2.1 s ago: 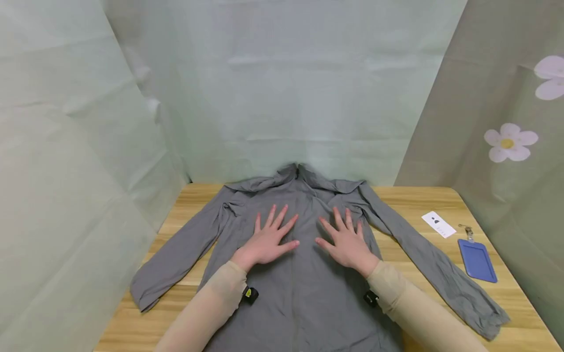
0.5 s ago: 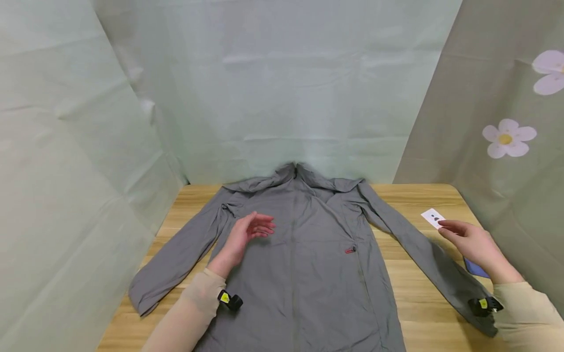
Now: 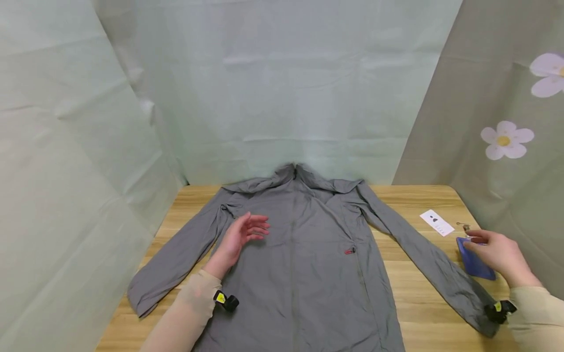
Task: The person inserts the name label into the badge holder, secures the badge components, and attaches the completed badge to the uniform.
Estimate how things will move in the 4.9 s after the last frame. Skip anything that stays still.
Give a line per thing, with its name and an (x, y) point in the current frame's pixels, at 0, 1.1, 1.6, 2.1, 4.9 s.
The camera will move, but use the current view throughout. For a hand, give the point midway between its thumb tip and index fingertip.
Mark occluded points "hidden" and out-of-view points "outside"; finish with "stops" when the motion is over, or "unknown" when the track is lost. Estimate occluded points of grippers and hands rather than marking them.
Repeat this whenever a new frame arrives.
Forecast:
blue badge holder: (474, 260) (474, 257) (474, 257) (475, 258) (456, 230)
metal badge clip with clear strap: (466, 229) (466, 229) (467, 230) (467, 230) (477, 215)
right hand: (459, 238) (468, 251) unknown

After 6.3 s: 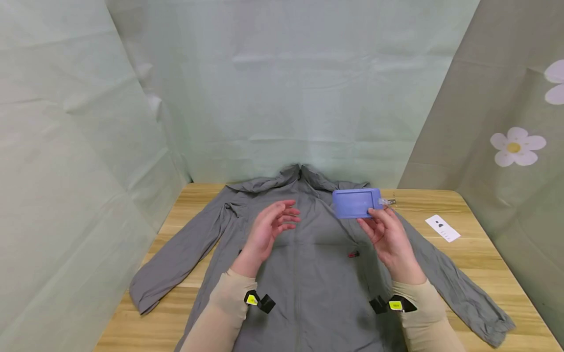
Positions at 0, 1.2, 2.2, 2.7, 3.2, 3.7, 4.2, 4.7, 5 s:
blue badge holder: (357, 203) (318, 216) (310, 216) (307, 215) (304, 215) (302, 215) (302, 217) stops
metal badge clip with clear strap: (388, 201) (351, 213) (342, 219) (336, 221) (333, 223) (332, 226) (330, 228) stops
left hand: (281, 204) (294, 216) (287, 213) (283, 211) (280, 210) (277, 208) (277, 209) stops
right hand: (362, 205) (325, 223) (321, 223) (327, 214) (323, 226) (322, 228) stops

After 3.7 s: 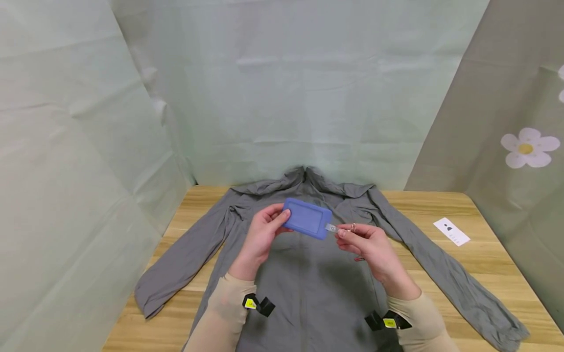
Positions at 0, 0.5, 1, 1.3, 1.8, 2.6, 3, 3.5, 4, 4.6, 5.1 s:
blue badge holder: (308, 218) (307, 220) (308, 222) (306, 225) (318, 227) (314, 226) (313, 224) (311, 222) (310, 226) (311, 217) (313, 214)
left hand: (282, 211) (282, 213) (282, 215) (284, 216) (284, 213) (305, 226) (307, 228) (309, 230) stops

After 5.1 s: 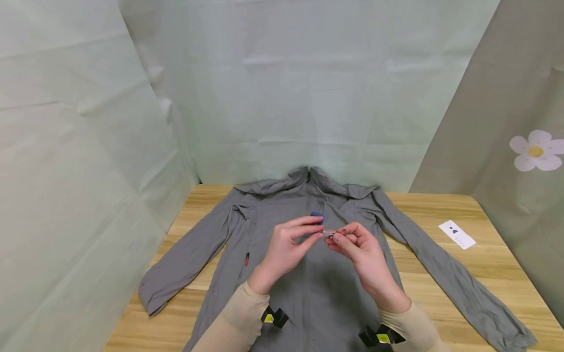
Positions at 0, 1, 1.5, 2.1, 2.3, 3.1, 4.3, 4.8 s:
blue badge holder: (316, 215) (319, 214) (323, 216) (324, 223) (325, 225) (326, 227) (326, 245) (328, 228)
left hand: (314, 233) (312, 234) (310, 235) (309, 236) (308, 237) (306, 237) (304, 238) (307, 231)
right hand: (328, 236) (329, 240) (327, 244) (325, 247) (326, 248) (324, 248) (324, 249) (329, 241)

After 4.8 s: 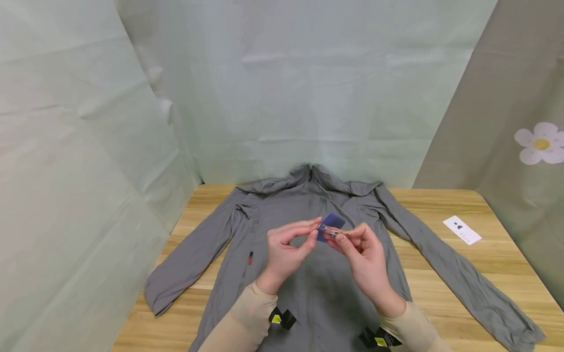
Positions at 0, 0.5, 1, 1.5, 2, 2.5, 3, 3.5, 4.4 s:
blue badge holder: (330, 226) (323, 228) (327, 229) (333, 225) (332, 226) (330, 223) (328, 222) (322, 220) (318, 220)
metal badge clip with clear strap: (335, 233) (334, 231) (341, 227) (351, 225) (352, 224) stops
left hand: (309, 230) (299, 220) (304, 214) (312, 221) (316, 227) (310, 223) (306, 221) (299, 218) (290, 221)
right hand: (332, 239) (332, 235) (341, 229) (350, 225) (352, 223) (355, 222) stops

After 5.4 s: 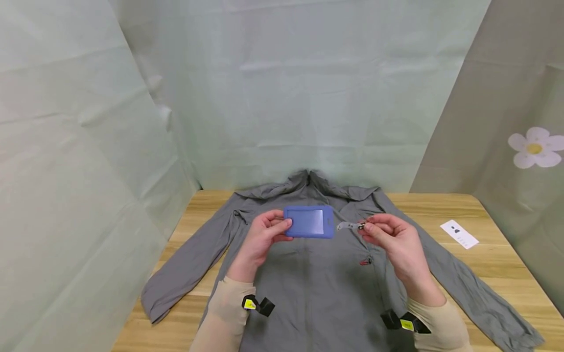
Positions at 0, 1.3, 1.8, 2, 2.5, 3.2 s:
metal badge clip with clear strap: (355, 226) (347, 245) (346, 239) stops
right hand: (356, 225) (342, 232) (336, 228) (336, 226) (336, 224) (367, 214)

